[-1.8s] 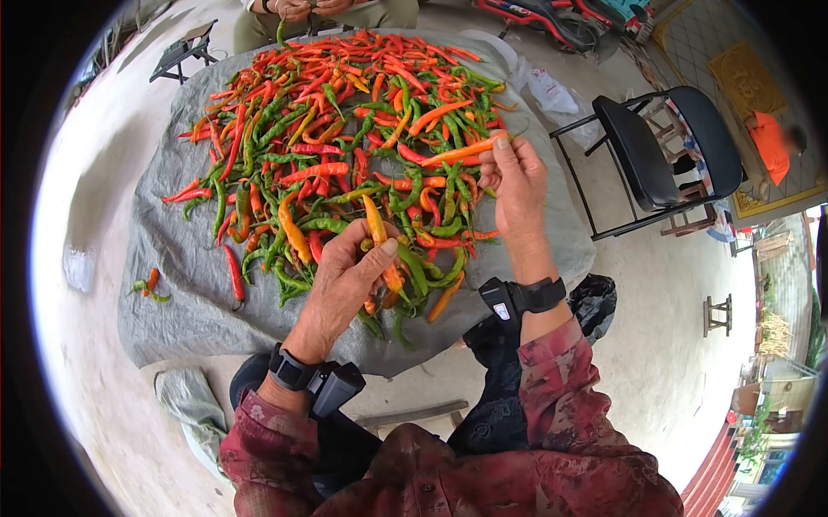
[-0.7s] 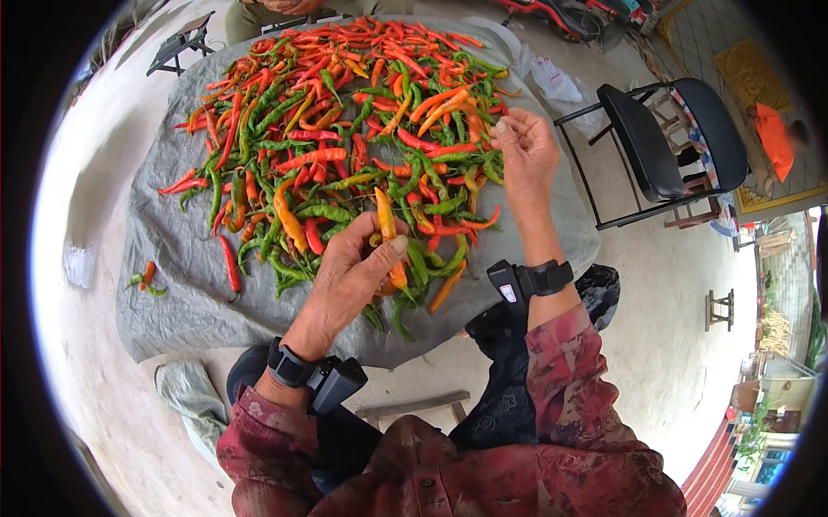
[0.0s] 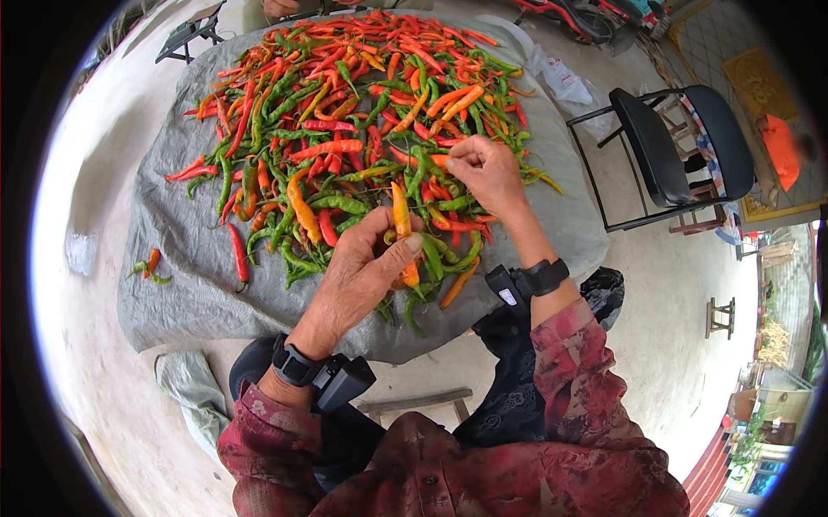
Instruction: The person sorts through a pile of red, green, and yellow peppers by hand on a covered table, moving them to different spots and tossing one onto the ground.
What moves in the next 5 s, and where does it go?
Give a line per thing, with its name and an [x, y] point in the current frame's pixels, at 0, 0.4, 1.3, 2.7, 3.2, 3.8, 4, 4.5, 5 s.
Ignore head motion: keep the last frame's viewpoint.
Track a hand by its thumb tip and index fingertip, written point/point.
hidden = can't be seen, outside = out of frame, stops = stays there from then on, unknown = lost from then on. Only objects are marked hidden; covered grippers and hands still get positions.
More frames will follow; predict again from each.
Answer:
pointed yellow-orange pepper: [404, 230] [390, 223] [389, 222] [445, 237] [438, 235] [387, 215] [384, 219] [390, 219] [406, 225]
tapered red-orange pepper: [430, 159] [419, 105] stops
curved red pepper: hidden hidden hidden [471, 182] [463, 175] [495, 144] [469, 147] stops
left hand: [421, 236]/[420, 232] [408, 231]/[408, 223] [406, 230]/[407, 220] [461, 250]/[452, 240] [453, 250]/[450, 238] [408, 221]/[405, 213] [403, 226]/[400, 218] [408, 229]/[405, 220] [420, 236]/[414, 225]
right hand: [447, 165]/[452, 156] [466, 160]/[474, 147] [471, 161]/[470, 141] [448, 204]/[451, 178] [449, 190]/[453, 181] [507, 137]/[509, 139] [480, 150]/[481, 150] [472, 169]/[476, 144] [450, 168]/[462, 148]

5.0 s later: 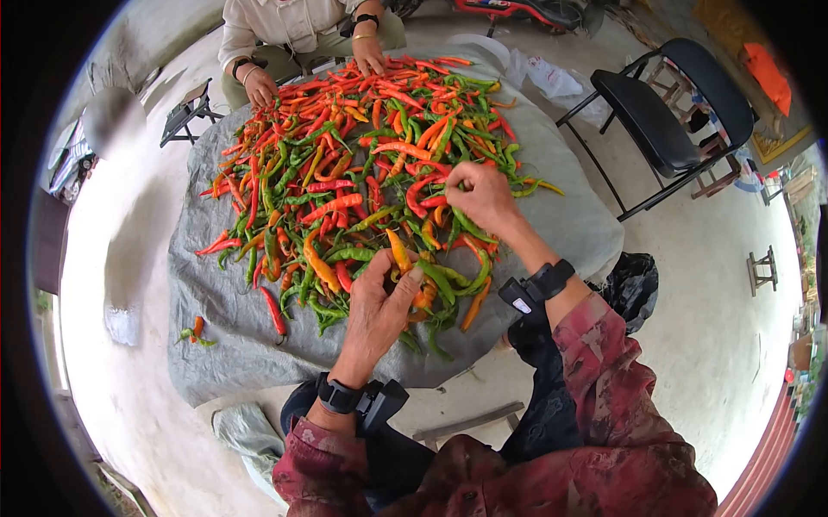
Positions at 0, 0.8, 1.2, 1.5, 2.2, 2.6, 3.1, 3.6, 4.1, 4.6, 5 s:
pointed yellow-orange pepper: [405, 262] [394, 262] [386, 261] [365, 260] [336, 259] [337, 259] [344, 260] [351, 261] [346, 259] [346, 258] [359, 259]
small yellow pepper: hidden hidden [448, 149] [427, 141] hidden hidden hidden hidden hidden hidden hidden
handful of green and orange peppers: hidden hidden hidden hidden hidden hidden hidden hidden [415, 246] [447, 179] [455, 147]
left hand: [418, 270]/[414, 261] [413, 268]/[411, 261] [402, 267]/[401, 259] [379, 261]/[380, 253] [349, 256]/[352, 247] [350, 258]/[353, 250] unknown
right hand: [443, 199]/[451, 178] [440, 230]/[430, 197] [432, 169]/[442, 171] [436, 153]/[438, 143] [392, 229]/[375, 206] [425, 227]/[415, 216] [397, 224]/[381, 212] [407, 226]/[382, 212] [412, 262]/[396, 235] [450, 185]/[439, 153] [498, 130]/[499, 122]

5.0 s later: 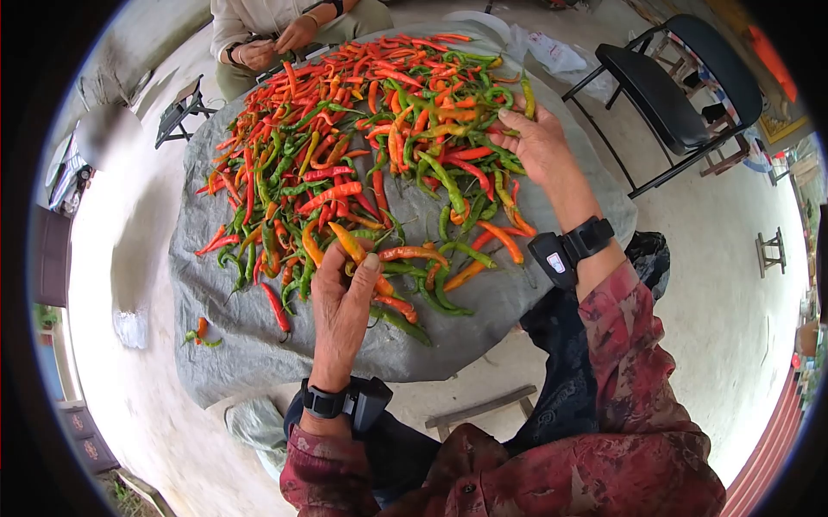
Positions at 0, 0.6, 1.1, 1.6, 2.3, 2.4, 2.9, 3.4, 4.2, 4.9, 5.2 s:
pointed yellow-orange pepper: [357, 252] [379, 249] [346, 257] [324, 265] [363, 259] [378, 256] [407, 242] [429, 235] [579, 227] [555, 220] [566, 211]
curved red-orange pepper: hidden hidden hidden hidden [540, 96] [598, 167] stops
left hand: [373, 254]/[374, 247] [399, 253]/[397, 244] [364, 261]/[362, 255] [337, 272]/[339, 262] [380, 267]/[377, 256] [396, 263]/[392, 254] [429, 256]/[423, 250] [442, 244]/[429, 248] [579, 228]/[581, 217] [548, 218]/[552, 206] [558, 210]/[559, 198]
right hand: [502, 107]/[503, 98] [461, 176]/[450, 159] [388, 196]/[365, 171] [393, 195]/[353, 155] [499, 143]/[511, 138] [508, 148]/[522, 141] [498, 165]/[505, 145] [520, 191]/[526, 189] [671, 202]/[667, 198] [602, 191]/[605, 187] [598, 183]/[598, 177]

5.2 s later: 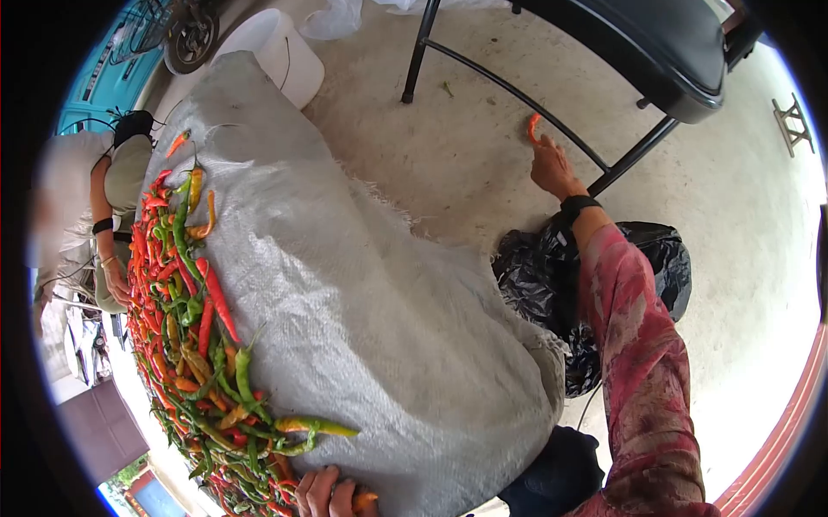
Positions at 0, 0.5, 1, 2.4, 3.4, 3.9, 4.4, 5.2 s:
pointed yellow-orange pepper: [364, 500] [359, 499] [357, 494] outside outside outside outside outside
curved red-orange pepper: [533, 127] [533, 140] [618, 276] hidden hidden hidden hidden hidden
left hand: [357, 490]/[347, 481] [357, 486]/[343, 477] [353, 490]/[344, 483] outside outside outside outside outside
right hand: [540, 164]/[537, 151] [537, 164]/[537, 160] [640, 265]/[627, 261] outside outside outside/[179, 503] outside outside/[199, 498]

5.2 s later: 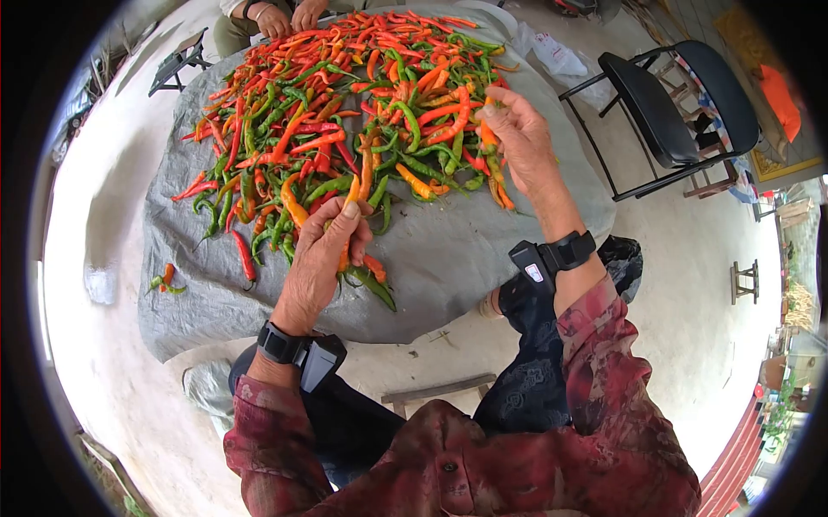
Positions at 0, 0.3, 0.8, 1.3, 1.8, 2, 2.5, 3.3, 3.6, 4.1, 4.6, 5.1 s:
pointed yellow-orange pepper: [349, 216] [327, 216] [363, 228] [445, 301] [434, 312] [437, 324] [444, 307] [268, 205] [285, 190] [249, 202] [268, 205] [312, 207]
handful of red and orange peppers: [481, 127] [459, 124] hidden hidden hidden hidden hidden hidden hidden hidden hidden hidden
long wrinkled orange pepper: [366, 165] [366, 165] [366, 165] [366, 165] [366, 165] [366, 165] [366, 165] [362, 179] [366, 160] [425, 149] [429, 162] [422, 146]
curved yellow pepper: [292, 202] [292, 202] [292, 202] [292, 202] [292, 202] [292, 202] [292, 202] [297, 211] [304, 188] [265, 170] [279, 169] [332, 180]
left hand: [351, 201]/[371, 214] [326, 202]/[351, 209] [376, 223]/[384, 229] [484, 297]/[480, 265] [473, 308]/[473, 274] [469, 313]/[472, 288] [478, 320]/[475, 284] [288, 196]/[283, 206] [314, 192]/[298, 190] [251, 171]/[249, 160] [256, 169]/[274, 160] [314, 173]/[317, 166]
right hand: [484, 112]/[483, 97] [471, 111]/[474, 94] [480, 99]/[469, 100] [475, 82]/[466, 85] [401, 99]/[410, 102] [364, 161]/[370, 158] [451, 107]/[442, 113] [357, 185]/[374, 185] [369, 151]/[372, 153] [432, 122]/[428, 134] [425, 148]/[406, 152] [363, 218]/[366, 203]

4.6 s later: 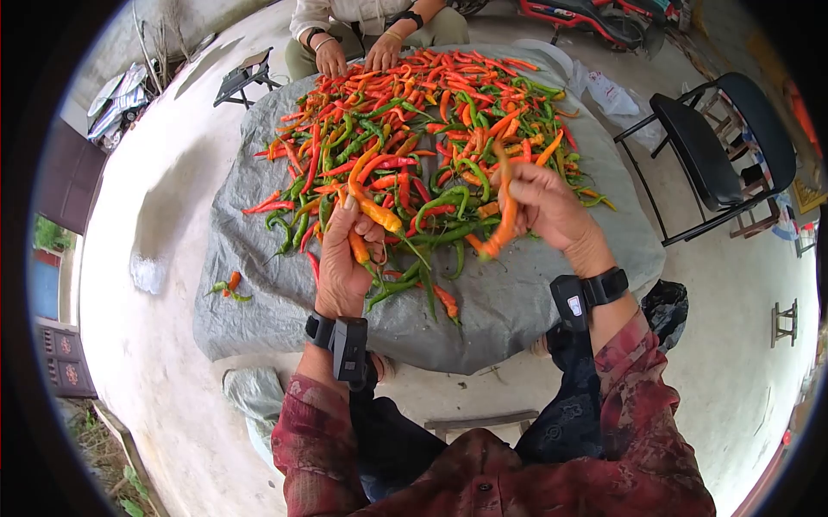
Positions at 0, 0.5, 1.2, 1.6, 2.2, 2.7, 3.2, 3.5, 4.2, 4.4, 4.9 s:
pointed yellow-orange pepper: [354, 235] [398, 242] [394, 247] [402, 255] [407, 260] [405, 262] [404, 262] [394, 257] [402, 257] [399, 258] [407, 264]
long wrinkled orange pepper: [507, 211] [500, 195] hidden hidden hidden hidden hidden hidden hidden hidden hidden
curved yellow pepper: [370, 204] [421, 221] [531, 111] [531, 111] hidden hidden hidden hidden hidden hidden hidden
hooked yellow pepper: hidden hidden hidden [465, 224] [505, 191] hidden hidden hidden hidden hidden hidden
long curved green pepper: hidden hidden hidden hidden hidden hidden [475, 236] [466, 205] [445, 220] hidden hidden
bunch of green peppers: hidden hidden hidden hidden hidden hidden hidden [476, 230] [475, 231] [463, 222] [545, 159]
left hand: [345, 200]/[362, 193] [403, 212]/[404, 205] [387, 211]/[404, 215] [401, 220]/[412, 225] [418, 232]/[425, 232] [414, 231]/[421, 233] [415, 232]/[422, 233] [402, 226]/[410, 226] [410, 227]/[415, 226] [407, 231]/[415, 228] [418, 233]/[423, 238]
right hand: [504, 198]/[486, 199] [445, 257]/[446, 243] [489, 211]/[486, 197] [467, 216]/[455, 209] [520, 167]/[499, 155] [495, 198]/[487, 185] [491, 230]/[485, 217] [507, 211]/[512, 211] [487, 239]/[485, 214] [489, 237]/[485, 212] [535, 171]/[528, 158]

